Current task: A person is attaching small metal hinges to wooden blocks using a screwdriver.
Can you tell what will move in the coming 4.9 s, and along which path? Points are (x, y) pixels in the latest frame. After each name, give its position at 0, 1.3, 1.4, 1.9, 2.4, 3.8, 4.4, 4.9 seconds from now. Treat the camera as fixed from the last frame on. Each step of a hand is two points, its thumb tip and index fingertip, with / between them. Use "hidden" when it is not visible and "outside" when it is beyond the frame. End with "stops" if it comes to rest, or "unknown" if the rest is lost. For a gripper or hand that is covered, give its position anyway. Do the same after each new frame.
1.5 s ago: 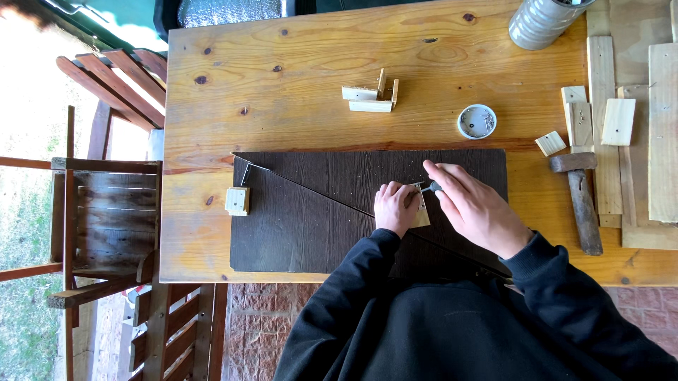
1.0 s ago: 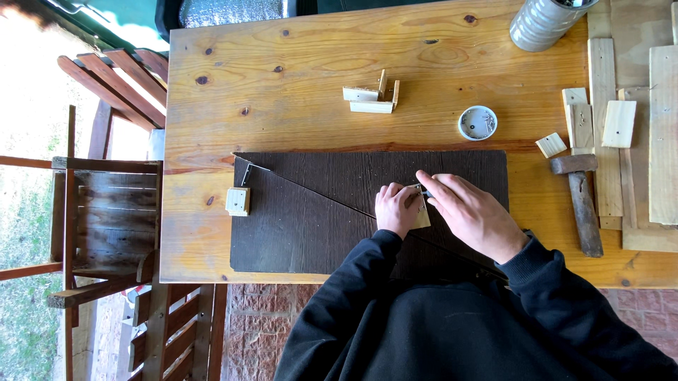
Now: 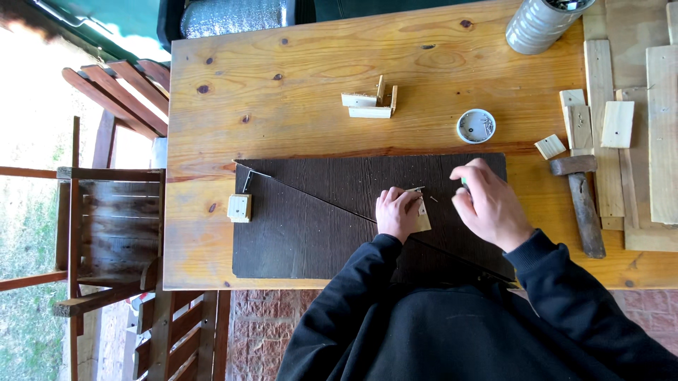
green and black screwdriver: (464, 182) (430, 199) (428, 200) (433, 200) (431, 199) (428, 201) (431, 201) (433, 197)
right hand: (459, 187)/(452, 176) (427, 200)/(425, 197) stops

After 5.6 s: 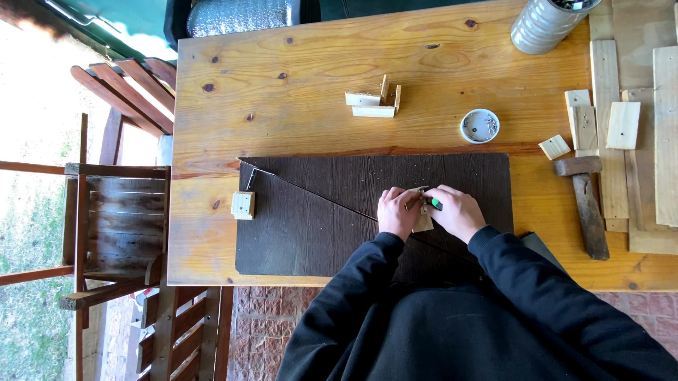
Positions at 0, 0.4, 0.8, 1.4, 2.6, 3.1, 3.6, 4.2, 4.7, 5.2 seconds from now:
green and black screwdriver: (434, 202) (436, 199) (441, 194) (449, 186) (439, 199) (435, 197) (437, 191) (443, 186) (437, 190) (443, 189)
right hand: (424, 207)/(426, 198) (425, 206)/(423, 197) (434, 194)/(429, 188) (459, 191)/(456, 186) (445, 197)/(445, 204) (434, 198)/(438, 202) (438, 196)/(436, 185) (444, 191)/(441, 177) (433, 195)/(430, 174) (446, 198)/(442, 181)

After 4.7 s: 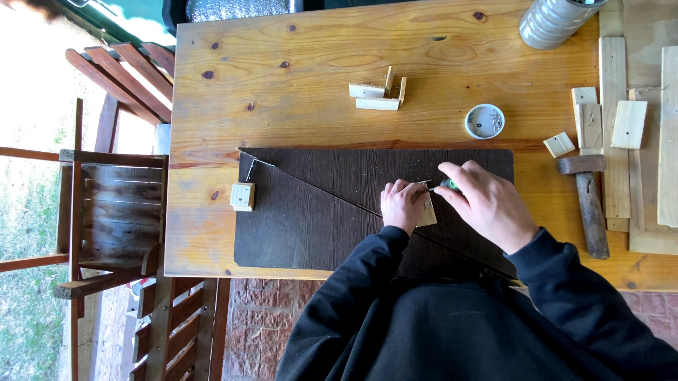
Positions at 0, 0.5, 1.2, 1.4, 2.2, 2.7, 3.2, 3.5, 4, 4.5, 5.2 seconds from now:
green and black screwdriver: (447, 184) (453, 183) (452, 183) (460, 189) (447, 190) (446, 182) (437, 185) (442, 187) (439, 185) (444, 182) (448, 182)
right hand: (442, 189)/(440, 168) (455, 193)/(452, 175) (452, 191)/(448, 171) (461, 196)/(467, 182) (470, 189)/(471, 193) (449, 179)/(462, 187) (463, 183)/(459, 182) (467, 184)/(466, 186) (461, 181)/(458, 182) (458, 177)/(464, 180) (455, 178)/(471, 186)

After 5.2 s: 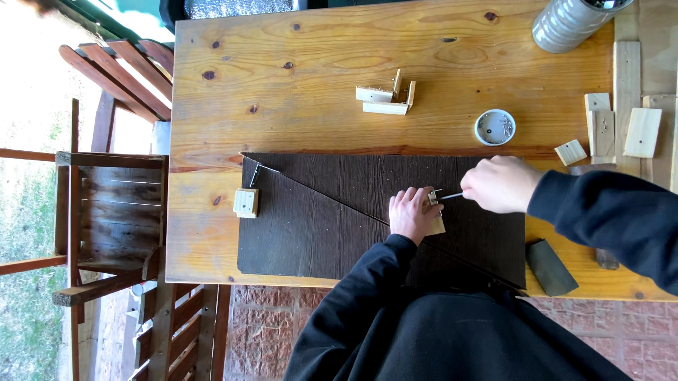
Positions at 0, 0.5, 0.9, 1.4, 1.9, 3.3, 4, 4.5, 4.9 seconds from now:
right hand: (465, 191)/(482, 199) (474, 200)/(471, 199) (466, 187)/(474, 195) (474, 200)/(472, 201) (469, 200)/(477, 199) (479, 198)/(474, 198) (475, 200)/(470, 197) (472, 202)/(476, 200) (469, 209)/(471, 200)

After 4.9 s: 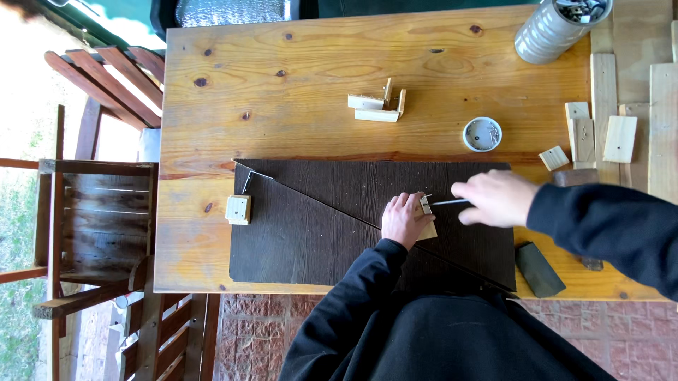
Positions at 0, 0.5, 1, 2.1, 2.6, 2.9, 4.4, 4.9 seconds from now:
green and black screwdriver: (458, 201) (440, 195) (449, 204) (455, 204) (460, 175) (457, 178) (496, 207) (471, 203)
right hand: (461, 212)/(462, 203) (463, 206)/(466, 204) (455, 196)/(467, 206) (466, 204)/(468, 205) (463, 198)/(462, 197) (453, 200)/(453, 201) (481, 226)/(479, 215) (497, 135)/(494, 134)

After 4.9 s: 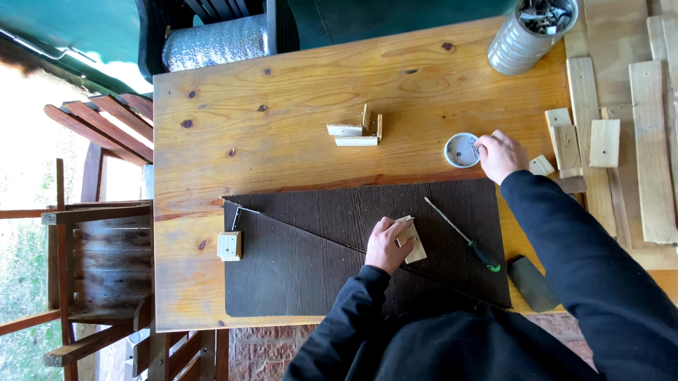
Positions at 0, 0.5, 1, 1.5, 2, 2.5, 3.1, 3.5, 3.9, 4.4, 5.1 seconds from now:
small metal screw: hidden hidden (429, 220) (420, 241) (416, 238) (416, 242) (415, 242) (416, 241) (419, 241) hidden hidden
left hand: (412, 241)/(413, 220) (412, 241)/(414, 220) (411, 240)/(413, 220) (411, 240)/(413, 222) (411, 240)/(413, 222) (413, 240)/(411, 225) (410, 223)/(410, 215) stops
right hand: (481, 148)/(477, 147) (466, 148)/(468, 146) (435, 222)/(430, 219) (425, 242)/(422, 240) (422, 239)/(419, 238) (420, 246)/(418, 243) (419, 244)/(418, 243) (419, 243)/(418, 241) (421, 246)/(420, 244) stops

